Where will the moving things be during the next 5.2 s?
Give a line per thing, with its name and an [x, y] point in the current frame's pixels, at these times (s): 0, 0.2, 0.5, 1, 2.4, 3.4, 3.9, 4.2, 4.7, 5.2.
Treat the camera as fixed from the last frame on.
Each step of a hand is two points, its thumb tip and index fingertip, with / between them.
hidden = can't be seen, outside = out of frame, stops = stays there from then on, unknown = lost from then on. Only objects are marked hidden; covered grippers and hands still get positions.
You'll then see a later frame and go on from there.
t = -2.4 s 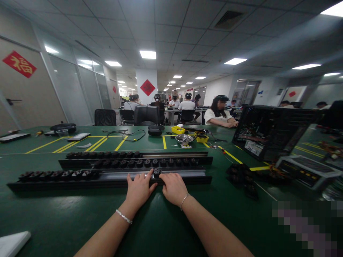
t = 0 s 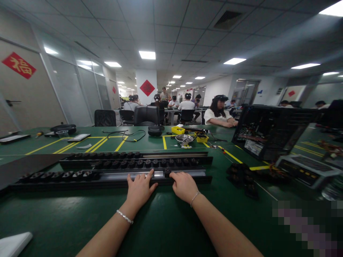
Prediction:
small black wheeled roller: [167, 172] [168, 172] [169, 171] [173, 172] [177, 172] [183, 172] [183, 171] [184, 170] stops
right hand: [175, 183]/[170, 178] [176, 182]/[171, 178] [177, 182]/[173, 179] [182, 182]/[176, 179] [186, 179]/[181, 178] [182, 172]/[185, 170] [181, 172]/[183, 166] [181, 172]/[184, 166] [185, 172]/[185, 167] [185, 172]/[186, 169]

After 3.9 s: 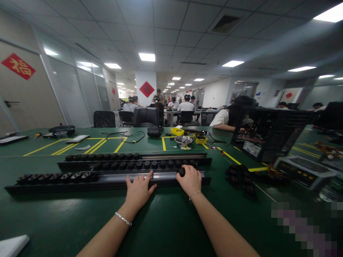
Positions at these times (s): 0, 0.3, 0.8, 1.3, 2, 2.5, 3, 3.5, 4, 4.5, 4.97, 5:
small black wheeled roller: [182, 172] [183, 171] [185, 171] [185, 171] [189, 172] [193, 172] [194, 171] [196, 171] [199, 171] [201, 171] [204, 170] [204, 170]
right hand: [180, 174]/[182, 168] [180, 173]/[183, 167] [184, 173]/[185, 169] [184, 174]/[185, 170] [187, 173]/[187, 170] [191, 173]/[191, 170] [192, 173]/[192, 169] [193, 173]/[194, 169] [196, 173]/[196, 169] [199, 173]/[198, 169] [201, 173]/[201, 169] [201, 173]/[201, 169]

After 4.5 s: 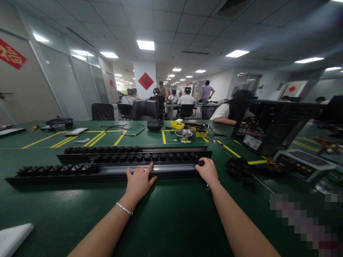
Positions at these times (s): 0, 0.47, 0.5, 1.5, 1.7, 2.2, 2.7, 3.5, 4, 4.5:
small black wheeled roller: [201, 163] [204, 163] [204, 163] [207, 163] [209, 163] [220, 165] hidden hidden hidden hidden
left hand: [156, 177]/[152, 164] [156, 176]/[152, 164] [156, 176]/[152, 164] [155, 176]/[152, 164] [155, 176]/[152, 164] [155, 176]/[152, 164] [127, 165]/[122, 156] [98, 168]/[86, 163] [98, 168]/[88, 163] [98, 168]/[91, 164]
right hand: [199, 166]/[198, 162] [201, 166]/[201, 161] [201, 166]/[201, 161] [203, 165]/[205, 161] [204, 165]/[206, 161] [215, 167]/[216, 165] [221, 171]/[218, 166] [195, 165]/[190, 164] stops

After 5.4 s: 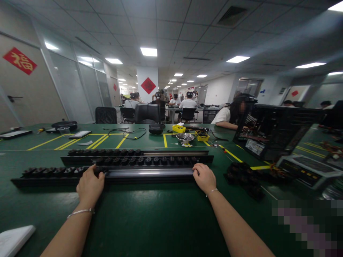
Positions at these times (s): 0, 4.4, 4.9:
small black wheeled roller: [100, 171] hidden [118, 170]

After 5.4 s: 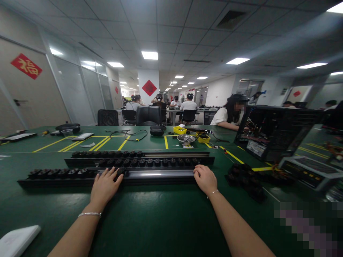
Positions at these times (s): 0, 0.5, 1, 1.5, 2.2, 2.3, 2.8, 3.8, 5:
small black wheeled roller: [122, 172] [123, 172] [125, 172] [127, 172] [129, 172] [129, 172] [131, 172] [134, 172] [137, 172]
left hand: [121, 178]/[120, 172] [123, 177]/[121, 170] [125, 177]/[123, 170] [126, 177]/[125, 169] [128, 177]/[126, 171] [129, 177]/[127, 171] [131, 177]/[129, 171] [135, 177]/[131, 170] [138, 178]/[134, 170]

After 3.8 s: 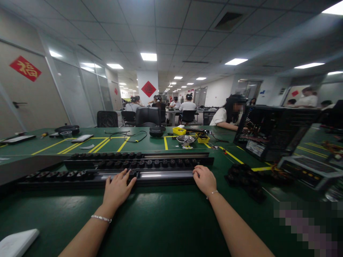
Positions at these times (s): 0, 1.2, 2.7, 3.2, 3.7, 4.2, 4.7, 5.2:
small black wheeled roller: [134, 173] [136, 173] [139, 173] [140, 173] [141, 173] [142, 173] [143, 173] [145, 172]
left hand: [134, 179]/[131, 172] [137, 179]/[134, 171] [140, 179]/[137, 170] [141, 179]/[138, 171] [142, 179]/[138, 171] [143, 179]/[140, 171] [145, 178]/[141, 170] [147, 179]/[143, 170]
right hand: [197, 173]/[193, 175] [197, 173]/[193, 174] [199, 173]/[195, 174] [201, 172]/[199, 171] [203, 172]/[203, 168] stops

